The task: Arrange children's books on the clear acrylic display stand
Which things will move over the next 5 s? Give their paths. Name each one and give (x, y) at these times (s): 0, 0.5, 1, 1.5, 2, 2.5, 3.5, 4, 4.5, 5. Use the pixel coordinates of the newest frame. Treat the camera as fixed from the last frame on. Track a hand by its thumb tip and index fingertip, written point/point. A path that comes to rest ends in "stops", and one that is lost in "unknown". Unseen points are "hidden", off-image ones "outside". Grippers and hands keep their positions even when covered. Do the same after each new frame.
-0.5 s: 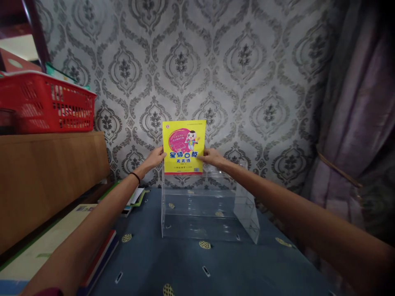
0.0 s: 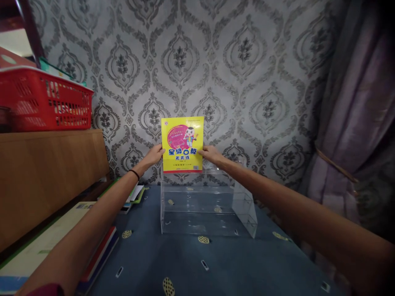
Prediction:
cream and green storybook: (51, 238) (51, 238) (51, 238) (51, 238) (51, 238) (51, 238) (62, 231) (60, 235) (59, 251) (64, 257)
left hand: (165, 151)/(168, 151) (166, 152)/(169, 151) (166, 153)/(169, 152) (166, 154)/(170, 151) (169, 155)/(169, 150) (153, 163)/(153, 160) (78, 241)/(71, 234) (65, 264)/(76, 235) (71, 261)/(84, 241) (79, 295)/(86, 256)
right hand: (196, 153)/(196, 154) (197, 152)/(194, 153) (197, 153)/(196, 155) (197, 153)/(195, 153) (200, 152)/(196, 151) (214, 153)/(212, 150) (160, 278)/(162, 295) (159, 280)/(161, 295) stops

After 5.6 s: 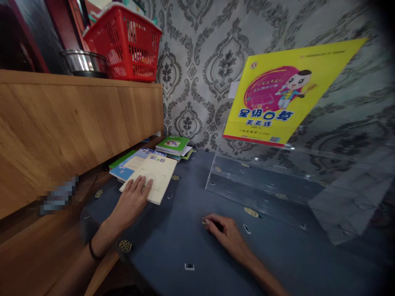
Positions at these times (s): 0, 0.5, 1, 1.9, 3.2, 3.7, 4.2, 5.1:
cream and green storybook: (150, 175) (149, 157) (147, 163) (177, 212) (176, 218) (180, 223) (184, 237) (184, 244)
left hand: (141, 194)/(151, 182) (136, 167)/(140, 163) (138, 177)/(142, 168) (164, 232)/(176, 219) (156, 240)/(175, 229) (144, 221)/(164, 214) (150, 225)/(168, 217) (163, 210)/(166, 196)
right hand: (205, 219)/(204, 229) (204, 219)/(203, 229) (205, 219)/(204, 230) (205, 223)/(198, 213) (172, 200)/(170, 190) (193, 216)/(191, 202) (201, 227)/(200, 211) (202, 230)/(203, 215)

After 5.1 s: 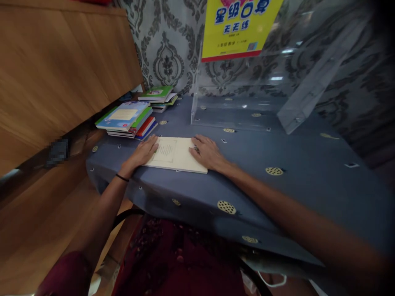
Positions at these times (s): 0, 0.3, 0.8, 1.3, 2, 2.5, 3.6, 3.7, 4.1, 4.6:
cream and green storybook: (175, 154) (175, 153) (185, 158) (185, 160) (187, 161) (188, 163) (184, 159) stops
left hand: (157, 144)/(158, 137) (158, 145)/(158, 138) (161, 150)/(158, 160) (177, 133)/(184, 126) (177, 133)/(183, 130) (181, 136)/(186, 133) (206, 146)/(213, 142) (205, 146)/(213, 142) (189, 136)/(195, 134) (187, 144)/(192, 138)
right hand: (190, 148)/(191, 141) (185, 167)/(189, 154) (211, 147)/(204, 147) (177, 141)/(180, 134) (208, 149)/(206, 140) (203, 159)/(197, 147) (197, 179)/(192, 167) (198, 178)/(192, 167) (200, 150)/(195, 143) (200, 146)/(197, 138)

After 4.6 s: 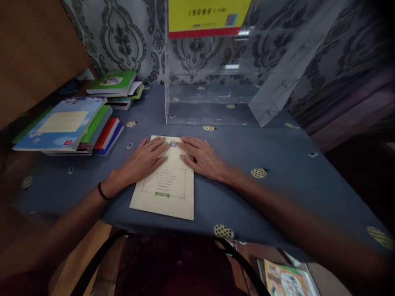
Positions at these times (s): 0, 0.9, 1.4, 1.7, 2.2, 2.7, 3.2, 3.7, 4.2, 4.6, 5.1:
cream and green storybook: (165, 174) (156, 221) (166, 161) (169, 158) (168, 168) (170, 175) stops
left hand: (165, 157)/(170, 146) (120, 255)/(141, 230) (120, 141)/(121, 112) (135, 116)/(141, 106) (150, 137)/(152, 136) (151, 144)/(152, 139) (151, 145)/(152, 129) (150, 144)/(153, 131) (150, 144)/(154, 135) (150, 145)/(154, 135) (181, 145)/(194, 137)
right hand: (181, 156)/(175, 145) (192, 231)/(179, 188) (195, 185)/(191, 188) (196, 174)/(193, 179) (186, 177)/(186, 178) (183, 183)/(195, 188) (161, 149)/(151, 147) (157, 150)/(151, 143) (177, 146)/(172, 140) (193, 141)/(185, 139) (200, 136)/(193, 132)

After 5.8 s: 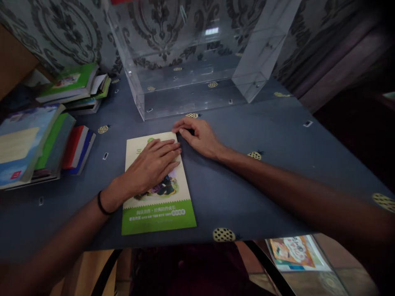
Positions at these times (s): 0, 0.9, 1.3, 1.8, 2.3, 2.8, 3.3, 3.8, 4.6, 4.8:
left hand: (178, 161)/(184, 152) (185, 215)/(195, 197) (181, 246)/(191, 224) (157, 256)/(164, 235) (130, 258)/(138, 243) (127, 210)/(135, 193) (141, 187)/(143, 175) (143, 177)/(144, 160) (152, 160)/(148, 142) (157, 160)/(155, 141)
right hand: (179, 130)/(172, 129) (177, 135)/(169, 134) (175, 159)/(166, 152) (175, 235)/(168, 197) (176, 231)/(167, 201) (177, 218)/(167, 188) (185, 199)/(172, 169) (178, 191)/(169, 175) (157, 155)/(150, 142) (158, 155)/(150, 141)

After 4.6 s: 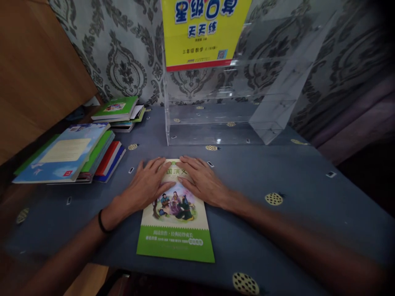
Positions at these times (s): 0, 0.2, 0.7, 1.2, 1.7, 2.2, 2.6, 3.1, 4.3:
cream and green storybook: (175, 206) (175, 206) (175, 206) (175, 206) (175, 206) (175, 206) (175, 206) (175, 206) (174, 188)
left hand: (174, 182)/(172, 164) (179, 183)/(178, 164) (189, 185)/(188, 167) (197, 190)/(200, 172) (201, 210)/(202, 187) (200, 244)/(207, 223) (191, 270)/(211, 260) (179, 263)/(206, 258) (169, 205)/(166, 181)
right hand: (179, 178)/(173, 165) (179, 178)/(174, 164) (198, 162)/(187, 157) (201, 158)/(190, 155) (197, 162)/(189, 159) (195, 163)/(188, 159) (194, 165)/(188, 161) (194, 166)/(187, 160) (160, 194)/(157, 173)

